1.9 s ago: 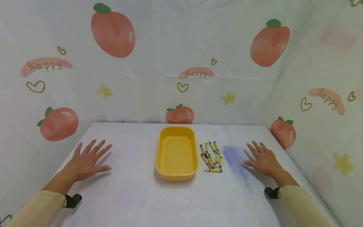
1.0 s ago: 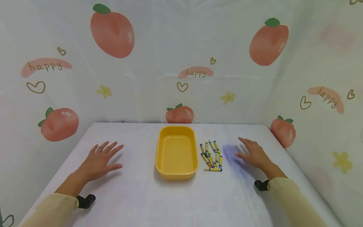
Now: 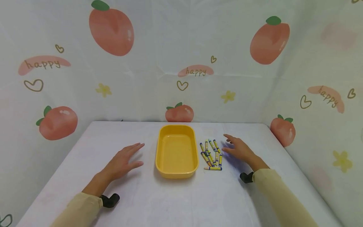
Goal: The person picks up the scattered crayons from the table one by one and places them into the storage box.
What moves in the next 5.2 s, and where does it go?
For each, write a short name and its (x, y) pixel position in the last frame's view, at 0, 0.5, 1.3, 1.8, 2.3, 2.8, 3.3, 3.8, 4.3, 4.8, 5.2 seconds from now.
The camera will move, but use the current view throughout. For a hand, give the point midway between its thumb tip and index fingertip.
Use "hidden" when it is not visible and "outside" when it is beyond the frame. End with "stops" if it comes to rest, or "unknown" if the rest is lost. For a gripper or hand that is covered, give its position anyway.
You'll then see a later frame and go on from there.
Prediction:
yellow-wrapped purple crayon: (216, 145) (216, 145) (216, 145) (216, 145) (215, 142) (210, 136) (200, 130) (189, 127) (179, 133) (173, 140) (175, 152)
left hand: (141, 155) (152, 150) (159, 149) stops
right hand: (222, 143) (218, 142) (213, 143) (213, 145) (213, 141) (207, 134) (197, 129) (186, 128) (177, 134) (172, 141) (173, 141)

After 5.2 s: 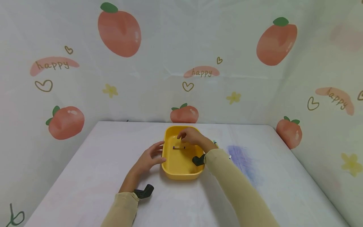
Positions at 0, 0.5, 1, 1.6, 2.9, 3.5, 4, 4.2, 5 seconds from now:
yellow-wrapped teal crayon: (218, 147) (218, 147) (218, 147) (218, 147) (217, 145) (214, 137) (204, 131) (200, 133) (187, 136)
right hand: (178, 141) (185, 134) (201, 136) (212, 141) (214, 143) (210, 136) (199, 129) (195, 130) (182, 135)

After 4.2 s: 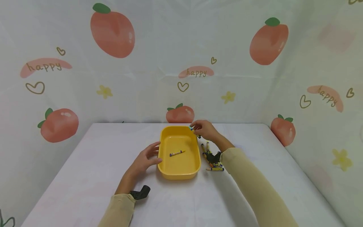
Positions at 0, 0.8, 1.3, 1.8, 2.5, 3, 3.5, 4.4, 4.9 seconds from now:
yellow-wrapped teal crayon: (195, 132) (183, 136) (178, 149) stops
right hand: (190, 130) (178, 135) (175, 141) (178, 137) (194, 131) (201, 137) (205, 143) (204, 143) (205, 140)

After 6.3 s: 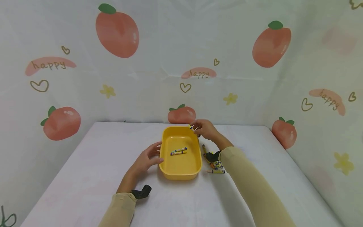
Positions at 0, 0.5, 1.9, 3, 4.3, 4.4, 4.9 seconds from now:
yellow-wrapped light green crayon: (195, 131) (184, 134) (179, 148) stops
yellow-wrapped dark blue crayon: (205, 149) (205, 149) (205, 149) (205, 149) (204, 148) (204, 148) (206, 141)
right hand: (190, 129) (181, 132) (186, 133) (203, 142) (202, 148) (202, 147) (202, 139)

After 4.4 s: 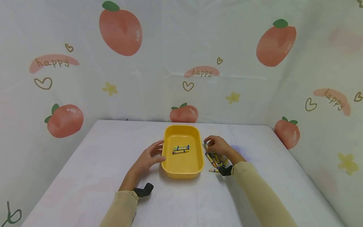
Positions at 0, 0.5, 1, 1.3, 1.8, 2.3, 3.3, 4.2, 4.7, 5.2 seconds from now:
yellow-wrapped dark blue crayon: (206, 147) (208, 140) (203, 133) (197, 131) (187, 132) (183, 135) (180, 137) stops
right hand: (204, 146) (204, 138) (198, 131) (193, 129) (184, 131) (179, 135) (189, 130) (204, 140) (204, 150) (204, 156)

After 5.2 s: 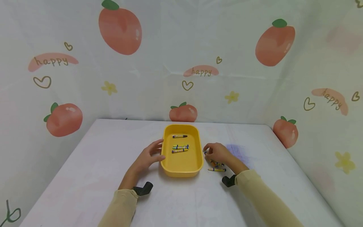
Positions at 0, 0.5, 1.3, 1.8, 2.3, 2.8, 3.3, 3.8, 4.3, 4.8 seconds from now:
yellow-wrapped brown crayon: (208, 157) (208, 156) (208, 150) (206, 145) (202, 138) (195, 133) (189, 132) (184, 144) stops
right hand: (203, 155) (204, 154) (205, 148) (203, 142) (199, 134) (191, 129) (183, 129) (182, 130) (189, 129) (198, 132)

